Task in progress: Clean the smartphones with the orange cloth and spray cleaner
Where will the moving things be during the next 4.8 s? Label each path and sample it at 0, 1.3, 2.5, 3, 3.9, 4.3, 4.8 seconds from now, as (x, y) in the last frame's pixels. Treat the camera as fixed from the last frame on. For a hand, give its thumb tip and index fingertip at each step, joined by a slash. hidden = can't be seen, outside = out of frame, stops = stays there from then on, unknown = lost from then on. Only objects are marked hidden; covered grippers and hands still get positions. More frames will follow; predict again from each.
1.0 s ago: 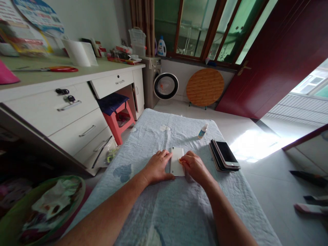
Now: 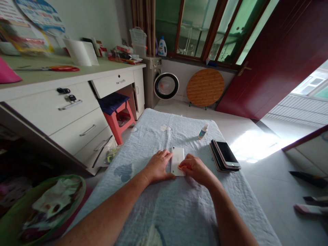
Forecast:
orange cloth: (183, 169) (188, 172) (186, 171) (184, 149) (181, 166) (181, 149) (180, 150)
right hand: (183, 169)/(179, 170) (189, 174)/(183, 175) (186, 173)/(181, 173) (184, 149)/(181, 149) (182, 169)/(176, 171) (180, 148)/(177, 148) (177, 155)/(171, 156)

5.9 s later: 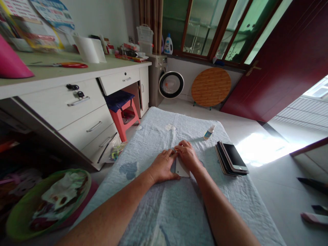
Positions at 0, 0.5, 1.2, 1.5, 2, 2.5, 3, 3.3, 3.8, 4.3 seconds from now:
white smartphone: (182, 164) (183, 162) (183, 162) (183, 162) (182, 161) (182, 162) (182, 159) (183, 159) (182, 161) (185, 155)
orange cloth: hidden hidden (197, 164) (201, 171) (192, 173) (185, 154) (182, 168) (181, 169) (185, 161) hidden
right hand: (177, 150)/(174, 151) (188, 149)/(185, 149) (192, 161)/(189, 162) (195, 172)/(192, 174) (193, 176)/(189, 178) (186, 154)/(183, 156) (183, 169)/(178, 170) (183, 169)/(178, 171) (186, 162)/(182, 162) (182, 168)/(178, 167)

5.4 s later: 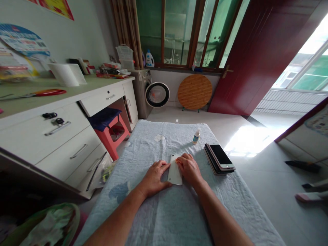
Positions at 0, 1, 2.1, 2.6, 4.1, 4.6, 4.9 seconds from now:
orange cloth: (179, 161) hidden hidden hidden (185, 161) (192, 186) (183, 185)
left hand: (173, 186)/(173, 165) (173, 186)/(173, 166) (171, 185)/(167, 155) (174, 185)/(174, 168) (173, 184)/(173, 168) (173, 183)/(174, 167) (173, 177)/(174, 167)
right hand: (178, 162)/(176, 163) (173, 154)/(170, 156) (169, 171)/(167, 173) (173, 153)/(170, 155) (185, 160)/(184, 161) (188, 183)/(185, 185) (184, 187)/(180, 187)

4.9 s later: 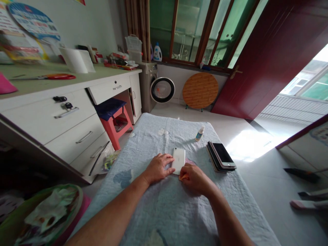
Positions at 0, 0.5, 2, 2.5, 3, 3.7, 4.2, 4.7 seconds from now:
orange cloth: (184, 178) hidden hidden (184, 154) (188, 172) (195, 160) (194, 157) (200, 160)
left hand: (174, 170)/(176, 160) (168, 165)/(177, 160) (173, 176)/(172, 150) (175, 176)/(173, 154) (174, 175)/(174, 158) (175, 175)/(175, 161) (175, 171)/(175, 161) (171, 168)/(176, 162)
right hand: (185, 180)/(181, 180) (170, 173)/(167, 175) (172, 166)/(169, 168) (185, 153)/(183, 156) (185, 172)/(181, 172) (195, 152)/(195, 153) (192, 154)/(190, 152) (183, 159)/(183, 157)

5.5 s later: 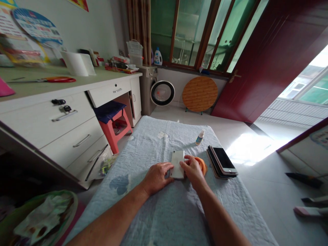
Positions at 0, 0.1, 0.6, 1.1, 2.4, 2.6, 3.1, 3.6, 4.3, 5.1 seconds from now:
white smartphone: (177, 165) (177, 164) (183, 164) (175, 164) (222, 152) (227, 155) (224, 158) stops
orange cloth: (200, 165) (200, 165) (200, 165) (200, 165) (200, 165) (200, 165) (200, 165) (200, 165) (201, 165) (194, 159)
left hand: (173, 179)/(176, 169) (174, 180)/(176, 169) (175, 174)/(176, 162) (167, 164)/(171, 154) (165, 166)/(168, 154) (165, 167)/(168, 155) (166, 168)/(171, 159) (170, 174)/(175, 166) (198, 166)/(199, 164) (218, 159)/(221, 160)
right hand: (182, 162)/(183, 158) (181, 162)/(183, 158) (187, 164)/(182, 156) (174, 169)/(170, 166) (219, 153)/(225, 144) (224, 156)/(230, 147) (219, 157)/(226, 150) (230, 153)/(231, 152) (231, 156)/(226, 157) (230, 157)/(226, 158)

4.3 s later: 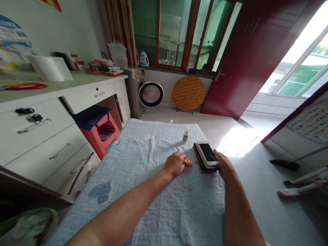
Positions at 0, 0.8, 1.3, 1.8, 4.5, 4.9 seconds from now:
white smartphone: (208, 153) (207, 153) (210, 153) (207, 147) (125, 152) (126, 152)
orange cloth: (186, 162) (180, 157) stops
stack of smartphones: (206, 159) (206, 159) (207, 159) (204, 154) (121, 159) (123, 159)
left hand: (183, 163)/(185, 162) (202, 154)/(205, 155) (209, 150)/(209, 152) (209, 152)/(197, 151) unknown
right hand: (213, 150)/(209, 152) (212, 152)/(209, 152) (212, 154)/(211, 154) (211, 150)/(209, 147) (129, 147)/(129, 143) (153, 156)/(156, 149)

